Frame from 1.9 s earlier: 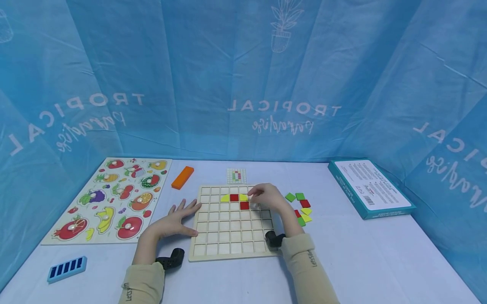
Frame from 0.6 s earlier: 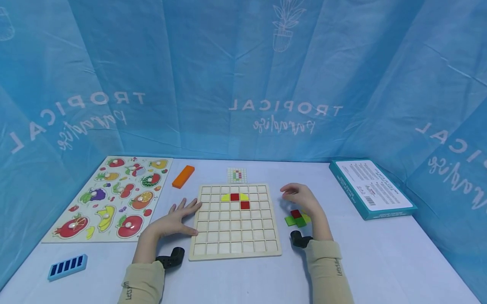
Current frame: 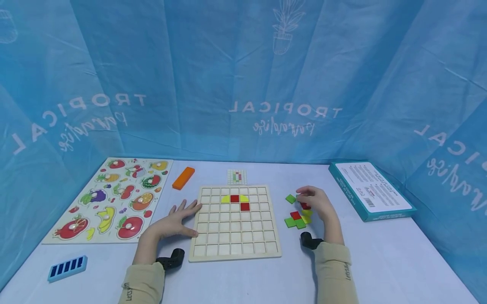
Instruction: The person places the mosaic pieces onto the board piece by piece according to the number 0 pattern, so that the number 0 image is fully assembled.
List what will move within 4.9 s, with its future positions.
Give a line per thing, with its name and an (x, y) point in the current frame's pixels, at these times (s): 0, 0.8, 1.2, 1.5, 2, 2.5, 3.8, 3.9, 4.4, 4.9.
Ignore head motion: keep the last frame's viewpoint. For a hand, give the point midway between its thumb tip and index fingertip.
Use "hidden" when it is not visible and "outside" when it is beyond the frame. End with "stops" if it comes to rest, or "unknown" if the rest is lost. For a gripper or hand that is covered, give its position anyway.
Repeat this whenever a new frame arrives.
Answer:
red square mosaic tile: (305, 205) (305, 205) (304, 205) (306, 205) (303, 199) (292, 194) (260, 200) (258, 202) (251, 206) (247, 212)
right hand: (291, 194) (300, 201) (300, 203) (299, 202) (298, 196) (288, 192) (256, 197) (253, 199) (247, 204) (243, 209)

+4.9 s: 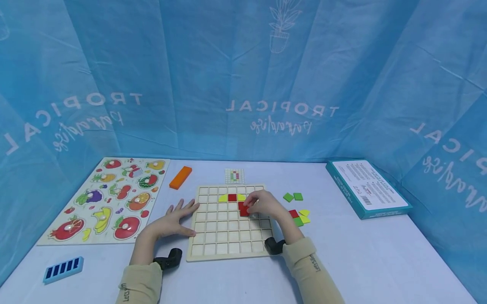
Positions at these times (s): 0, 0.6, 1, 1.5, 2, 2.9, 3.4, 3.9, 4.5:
red square mosaic tile: (294, 214) (294, 214) (294, 214) (294, 214) (294, 214) (293, 214) (293, 214) (293, 212) (281, 201)
right hand: (241, 208) (241, 211) (240, 211) (246, 208) (262, 201) (285, 207) (285, 212) (283, 210) (275, 198)

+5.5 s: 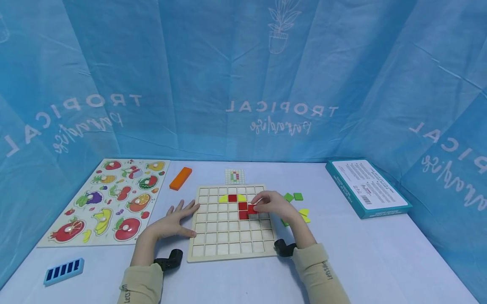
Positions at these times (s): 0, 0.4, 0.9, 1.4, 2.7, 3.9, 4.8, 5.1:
red square mosaic tile: (253, 209) (245, 219) (245, 225) stops
right hand: (247, 206) (242, 215) (242, 220) (243, 222) (276, 210) (296, 210) (297, 208) (293, 206)

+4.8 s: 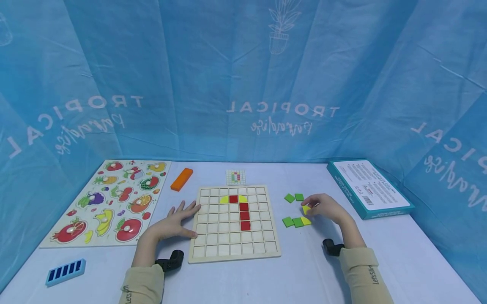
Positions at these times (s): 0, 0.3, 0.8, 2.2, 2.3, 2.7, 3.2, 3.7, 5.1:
yellow quarter-circle mosaic tile: (307, 210) (302, 209) (295, 211) (263, 219) (260, 221) (250, 227) (246, 234) stops
right hand: (298, 209) (295, 207) (287, 205) (261, 216) (257, 217) (247, 224) (243, 231) (243, 232) (259, 220)

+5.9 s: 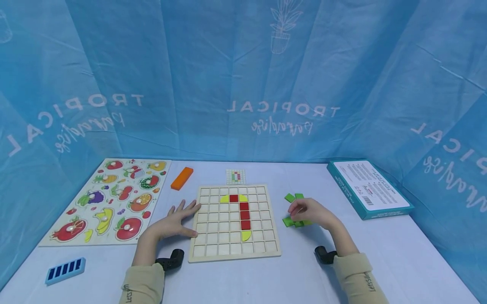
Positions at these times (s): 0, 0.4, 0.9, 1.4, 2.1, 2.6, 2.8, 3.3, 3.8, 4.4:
green square mosaic tile: (298, 223) (299, 222) (301, 215) (292, 202) (276, 202) (267, 204) (263, 204) (255, 207) (246, 216) (236, 233)
right hand: (285, 215) (291, 221) (292, 214) (287, 198) (271, 200) (262, 201) (259, 202) (250, 204) (241, 212) (233, 228)

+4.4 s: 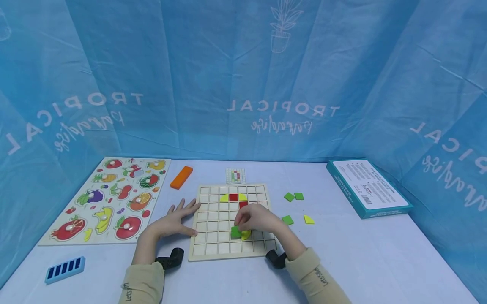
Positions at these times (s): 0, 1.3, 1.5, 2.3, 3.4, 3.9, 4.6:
yellow quarter-circle mosaic tile: (309, 220) (309, 220) (309, 220) (309, 220) (309, 220) (309, 220) (310, 208)
right hand: (233, 227) (239, 222) (244, 217) (272, 209) (296, 210) (298, 218) (300, 207)

